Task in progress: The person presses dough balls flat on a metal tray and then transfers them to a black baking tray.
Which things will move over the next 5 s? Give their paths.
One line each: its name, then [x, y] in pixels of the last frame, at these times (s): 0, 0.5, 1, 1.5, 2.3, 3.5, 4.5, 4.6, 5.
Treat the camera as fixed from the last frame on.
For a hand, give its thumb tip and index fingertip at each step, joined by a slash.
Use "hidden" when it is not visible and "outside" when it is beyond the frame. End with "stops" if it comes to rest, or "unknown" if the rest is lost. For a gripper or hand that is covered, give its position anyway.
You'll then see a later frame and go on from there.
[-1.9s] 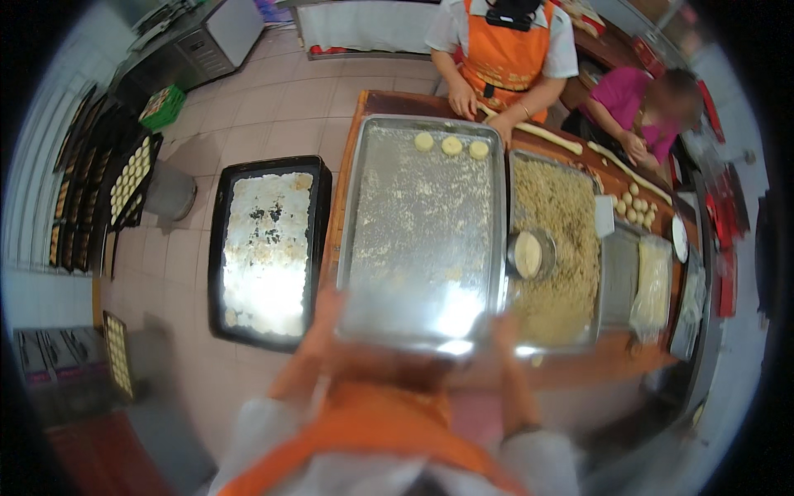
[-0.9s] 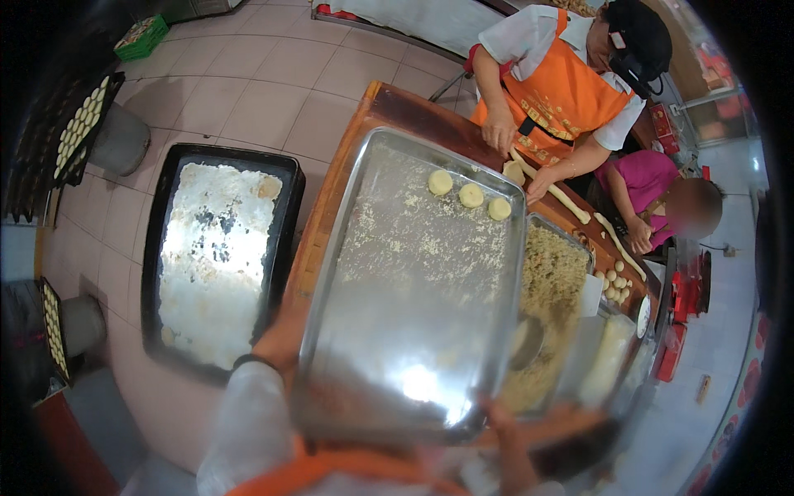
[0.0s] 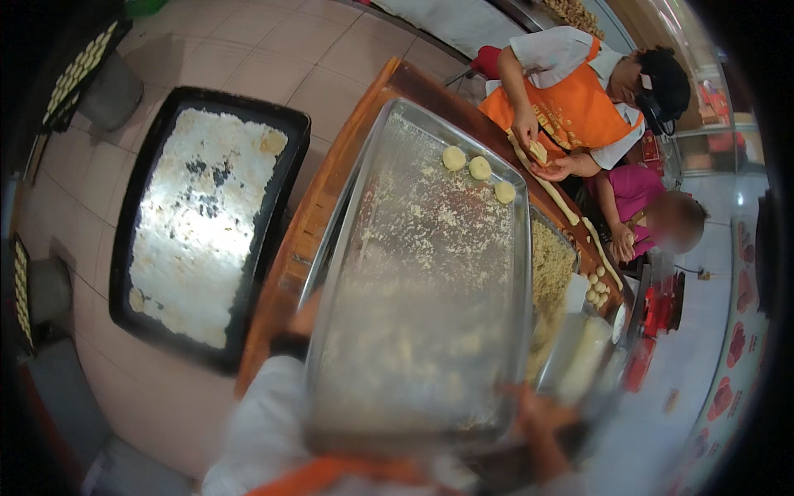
large metal tray with three dough rounds: [424, 279] [416, 282] [569, 239] [559, 232] [396, 288] [459, 269] [463, 278] [469, 277] [465, 271]
left hand: [328, 287]/[310, 280] [399, 314]/[383, 295] [482, 370]/[498, 323] [480, 350]/[497, 313] [229, 325]/[243, 322] [309, 250]/[318, 254] [282, 243]/[285, 245] [277, 241]/[279, 242] [252, 195]/[254, 182]
right hand: [501, 388]/[504, 376] [508, 404]/[506, 389] [562, 382]/[557, 375] [565, 379]/[563, 367] [443, 414]/[441, 410] [444, 348]/[444, 345] [457, 332]/[464, 332] [455, 327]/[465, 326] [304, 227]/[310, 217]

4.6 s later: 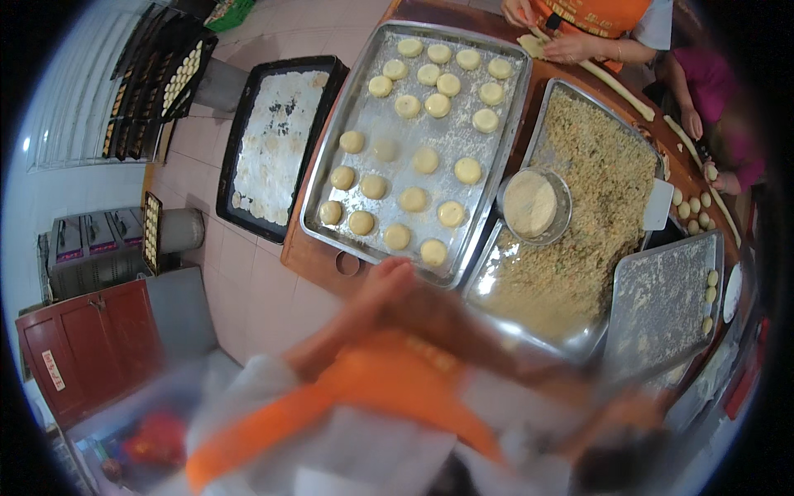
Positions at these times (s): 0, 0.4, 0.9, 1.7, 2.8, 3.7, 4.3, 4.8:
metal ring mold: [349, 263] hidden hidden hidden hidden hidden [327, 215] hidden
pale dough ball: [407, 107] [407, 107] [382, 110] hidden hidden [373, 109] stops
pale dough ball: [485, 120] [485, 120] [446, 134] stops
left hand: [406, 265]/[411, 262] [361, 185]/[361, 164] [380, 125]/[390, 107] [411, 98]/[420, 78] [335, 256]/[340, 248] [356, 296]/[361, 280] [332, 238]/[331, 207] [369, 213]/[372, 186]
right hand: [631, 385]/[642, 385] [454, 241]/[465, 223] [437, 139]/[446, 121] [449, 102]/[456, 78] [414, 219]/[434, 209] [405, 315]/[426, 303] [391, 256]/[406, 231] [402, 228]/[412, 209]

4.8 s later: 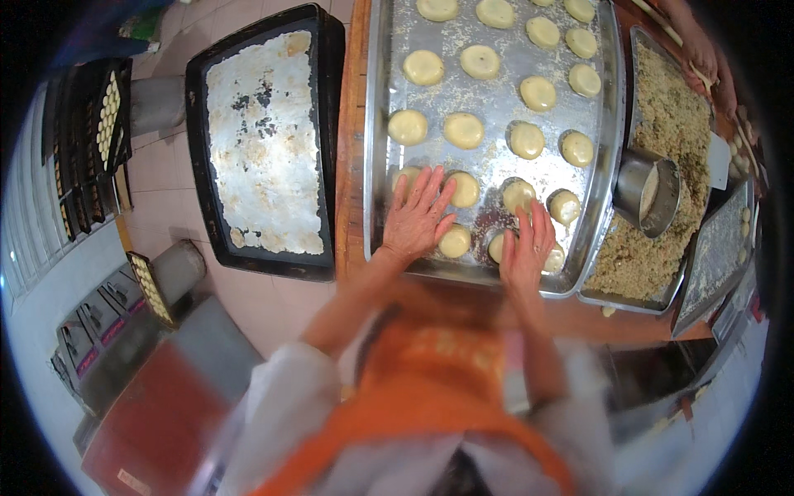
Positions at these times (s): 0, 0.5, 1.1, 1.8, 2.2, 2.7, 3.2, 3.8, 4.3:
metal ring mold: hidden hidden [412, 233] hidden hidden [414, 135] hidden hidden hidden
metal ring mold: [504, 247] [506, 247] [508, 247] [530, 143] hidden hidden hidden [531, 148] hidden
left hand: [452, 216]/[451, 180] [460, 221]/[461, 184] [427, 242]/[418, 193] [465, 114]/[454, 71] [466, 118]/[457, 71] [423, 157]/[422, 108] [457, 78]/[447, 37] [482, 86]/[481, 40] [480, 84]/[476, 39]
right hand: [506, 230]/[518, 206] [482, 207]/[493, 179] [495, 260]/[508, 226] [512, 159]/[522, 121] [498, 98]/[507, 64] [495, 99]/[511, 66] [492, 101]/[510, 68] [515, 164]/[525, 128] [522, 66]/[534, 43]

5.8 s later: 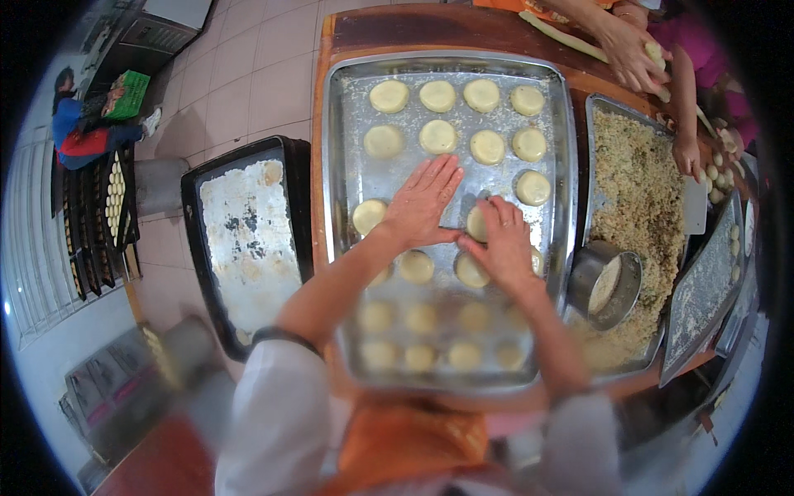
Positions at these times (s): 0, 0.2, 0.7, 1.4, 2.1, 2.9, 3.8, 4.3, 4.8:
metal ring mold: hidden hidden hidden [427, 204] [388, 142] hidden hidden [383, 99] hidden
metal ring mold: [485, 222] [488, 222] [535, 203] hidden hidden hidden hidden hidden hidden
pale dough ball: [532, 187] [532, 187] [534, 203] hidden hidden [523, 195] stops
left hand: [460, 233]/[459, 170] [462, 236]/[463, 169] [462, 234]/[460, 170] [437, 221]/[436, 176] [419, 150]/[400, 102] [431, 159]/[413, 108] [422, 151]/[399, 104] [401, 119]/[377, 80] [423, 127]/[412, 82]
right hand: [472, 235]/[483, 199] [475, 240]/[483, 198] [522, 215]/[540, 184] [506, 150]/[529, 118] [508, 150]/[534, 120] [531, 191]/[546, 150] [452, 114]/[462, 79] [453, 110]/[470, 76] [453, 111]/[469, 76]

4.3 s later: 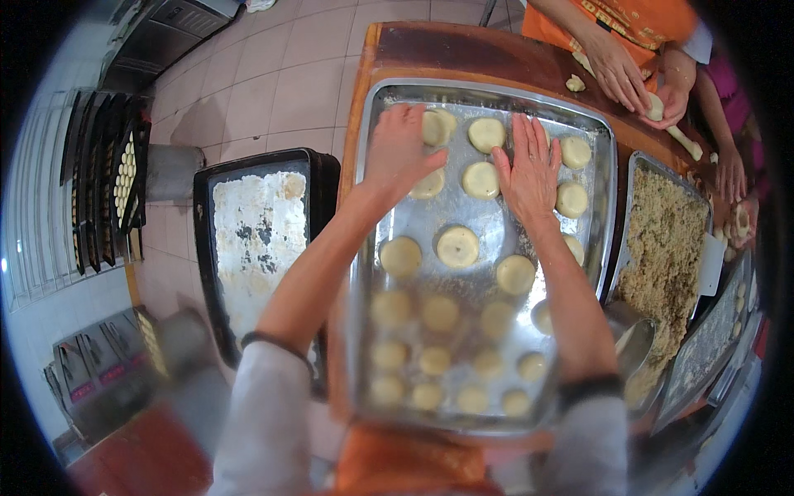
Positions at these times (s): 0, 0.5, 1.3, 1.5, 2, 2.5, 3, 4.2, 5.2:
metal ring mold: [424, 128] hidden hidden hidden hidden [483, 180] [475, 200] hidden [475, 198]
metal ring mold: hidden hidden [535, 138] [534, 148] hidden hidden hidden [574, 148] hidden
left hand: [441, 152]/[421, 105] [462, 164]/[457, 112] [470, 161]/[463, 110] unknown
right hand: [496, 149]/[518, 115] [495, 151]/[517, 115] [520, 147]/[536, 112] [517, 157]/[530, 126] [498, 90]/[513, 61] [504, 93]/[523, 66] [502, 93]/[519, 67] [559, 158]/[573, 125] [550, 97]/[566, 74]

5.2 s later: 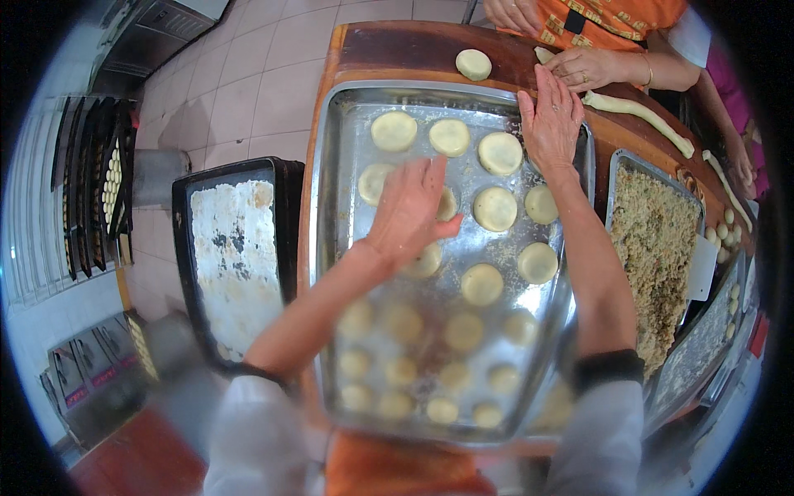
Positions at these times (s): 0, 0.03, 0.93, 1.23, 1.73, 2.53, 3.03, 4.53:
metal ring mold: [437, 205] [439, 198] hidden hidden hidden hidden [353, 319] hidden
metal ring mold: hidden hidden [542, 156] [554, 150] [540, 202] hidden hidden [526, 267]
left hand: [455, 211]/[444, 158] [458, 204]/[447, 149] [480, 180]/[472, 121] [489, 177]/[483, 118] [483, 175]/[476, 119] [467, 148]/[449, 100] [363, 331]/[339, 294] [398, 271]/[376, 234]
right hand: [522, 93]/[540, 67] [523, 94]/[542, 68] [536, 123]/[545, 96] [548, 162]/[556, 124] [530, 198]/[542, 164] [513, 142]/[537, 111] [519, 138]/[543, 112] [504, 276]/[536, 231]

